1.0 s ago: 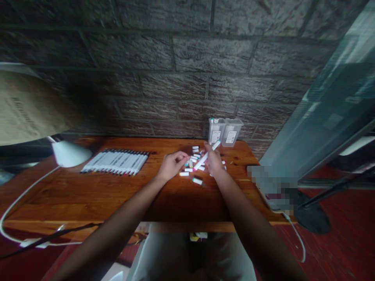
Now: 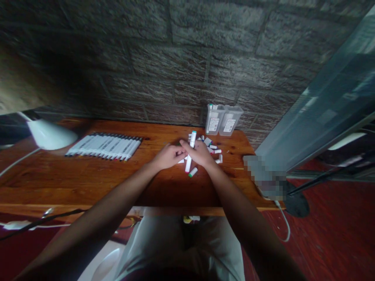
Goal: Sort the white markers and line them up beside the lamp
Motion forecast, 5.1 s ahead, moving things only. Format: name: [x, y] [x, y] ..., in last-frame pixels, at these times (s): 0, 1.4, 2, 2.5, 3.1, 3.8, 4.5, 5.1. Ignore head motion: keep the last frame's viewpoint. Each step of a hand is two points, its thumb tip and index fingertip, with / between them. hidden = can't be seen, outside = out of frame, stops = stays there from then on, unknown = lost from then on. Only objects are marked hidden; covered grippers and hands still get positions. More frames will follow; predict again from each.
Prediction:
left hand: [187, 154]/[180, 160] [187, 151]/[177, 158] [182, 145]/[179, 152] [176, 146]/[177, 154] [182, 147]/[184, 145] [183, 147]/[185, 146] [183, 148]/[185, 149] [184, 153]/[183, 157]
right hand: [182, 141]/[184, 153] [188, 136]/[190, 148] [190, 136]/[190, 146] [189, 136]/[191, 146] [189, 137]/[189, 146] [188, 138]/[188, 147] [188, 138]/[189, 147] [182, 143]/[183, 152]

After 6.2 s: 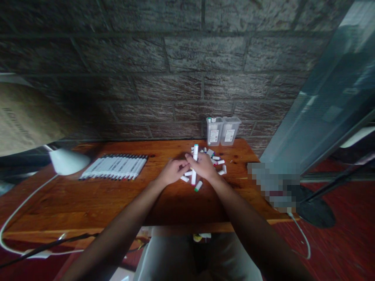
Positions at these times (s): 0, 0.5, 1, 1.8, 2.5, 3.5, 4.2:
white marker with teal end: [195, 165] [194, 165] [194, 167] [191, 172] stops
white marker cap with pink end: [193, 180] [193, 182] [193, 184] [196, 189] stops
right hand: [187, 155]/[191, 164] [186, 156]/[191, 165] [185, 158]/[187, 166] [181, 165]/[184, 171] stops

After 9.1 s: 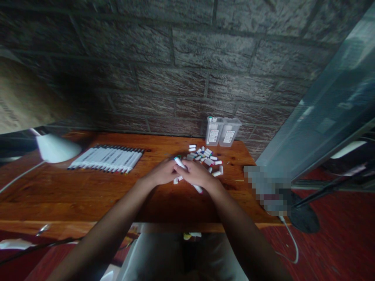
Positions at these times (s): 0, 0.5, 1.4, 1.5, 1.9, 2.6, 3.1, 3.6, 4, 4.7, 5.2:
white marker with teal end: [188, 174] [188, 175] [190, 167] [193, 165] [197, 158] [207, 156] [207, 151] [205, 150] [204, 152] [185, 158] [175, 167]
white marker cap with pink end: [199, 189] [199, 190] [196, 184] [196, 182] [188, 170] [192, 165] [176, 160] [180, 159] [179, 158] [170, 155] [158, 165]
left hand: [182, 173]/[182, 174] [182, 173]/[183, 173] [183, 163]/[182, 167] [184, 161]/[184, 164] [188, 160]/[185, 170] [194, 165]/[191, 176] [184, 160]/[183, 163] [186, 163]/[188, 160] [185, 162]/[187, 160] [171, 145]/[179, 148] [153, 137]/[169, 145]
right hand: [175, 168]/[177, 170] [176, 168]/[177, 170] [180, 158]/[183, 164] [185, 152]/[186, 162] [201, 142]/[197, 153] [226, 135]/[225, 151] [228, 134]/[212, 148] [218, 136]/[206, 148] [218, 136]/[207, 148] [188, 152]/[192, 162] [176, 167]/[177, 173]

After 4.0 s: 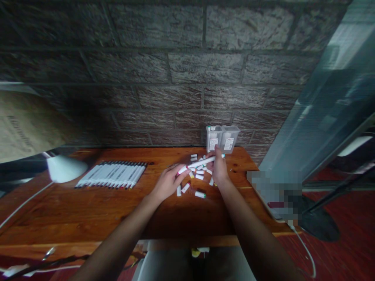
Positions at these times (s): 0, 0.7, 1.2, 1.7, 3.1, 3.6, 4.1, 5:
white marker with teal end: [206, 162] [188, 169] [179, 179] [180, 181] [206, 162] [213, 165] [209, 171] [198, 161]
white marker cap with pink end: [182, 169] [173, 168] [162, 178] [165, 181] [210, 155] [217, 158] [215, 158] [214, 156]
left hand: [188, 173]/[189, 171] [173, 158]/[181, 160] [156, 151]/[171, 158] [163, 154]/[176, 163] [169, 160]/[165, 153] [172, 161]/[172, 156] [174, 163]/[172, 170] [183, 170]/[185, 167]
right hand: [218, 145]/[208, 158] [190, 163]/[194, 173] [179, 179]/[180, 185] [179, 182]/[180, 188] [216, 147]/[207, 166] [220, 148]/[216, 169] [221, 147]/[212, 161] [207, 151]/[205, 156]

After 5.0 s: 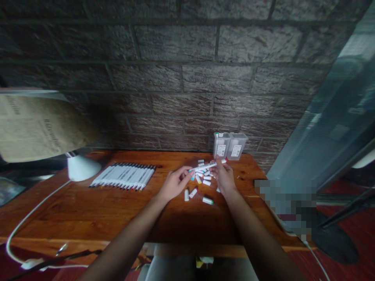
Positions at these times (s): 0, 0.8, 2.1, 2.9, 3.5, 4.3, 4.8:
white marker with teal end: [207, 166] [193, 169] [195, 171] [196, 173] [196, 174] [196, 175] [196, 177]
left hand: [192, 174]/[194, 171] [181, 163]/[181, 159] [189, 169]/[188, 163] [192, 174]/[191, 165] [192, 175]/[190, 165] [193, 176]/[191, 166] [193, 178]/[192, 168]
right hand: [215, 156]/[213, 162] [198, 169]/[198, 176] [195, 173]/[199, 182] [194, 176]/[200, 184] [194, 176]/[200, 184] [194, 178]/[200, 186] [193, 181]/[200, 188]

